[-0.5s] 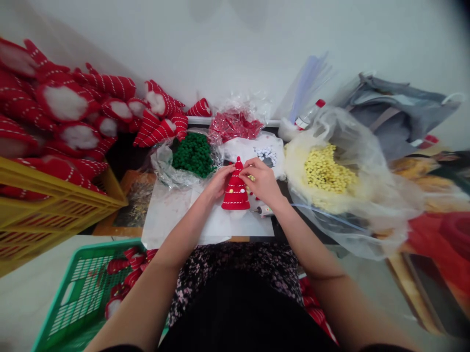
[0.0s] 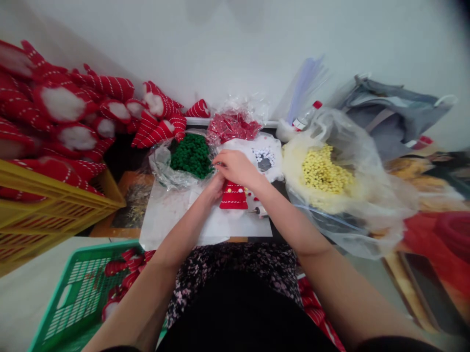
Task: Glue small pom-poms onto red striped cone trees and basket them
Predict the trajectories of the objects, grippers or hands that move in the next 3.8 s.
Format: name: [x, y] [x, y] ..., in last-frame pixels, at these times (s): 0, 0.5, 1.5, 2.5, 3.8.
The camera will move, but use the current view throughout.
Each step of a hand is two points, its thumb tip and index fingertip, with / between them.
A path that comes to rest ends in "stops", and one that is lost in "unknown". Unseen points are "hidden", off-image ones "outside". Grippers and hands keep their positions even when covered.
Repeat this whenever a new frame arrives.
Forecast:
small yellow pom-pom: [229, 191] [228, 189] [226, 189] [227, 191] [218, 198]
small green pom-pom: hidden [198, 161] [242, 173] [240, 170] hidden
right hand: [217, 166]/[212, 169] [203, 162]/[198, 165] [245, 179]/[241, 177] [242, 169]/[240, 170] [244, 188]/[241, 190]

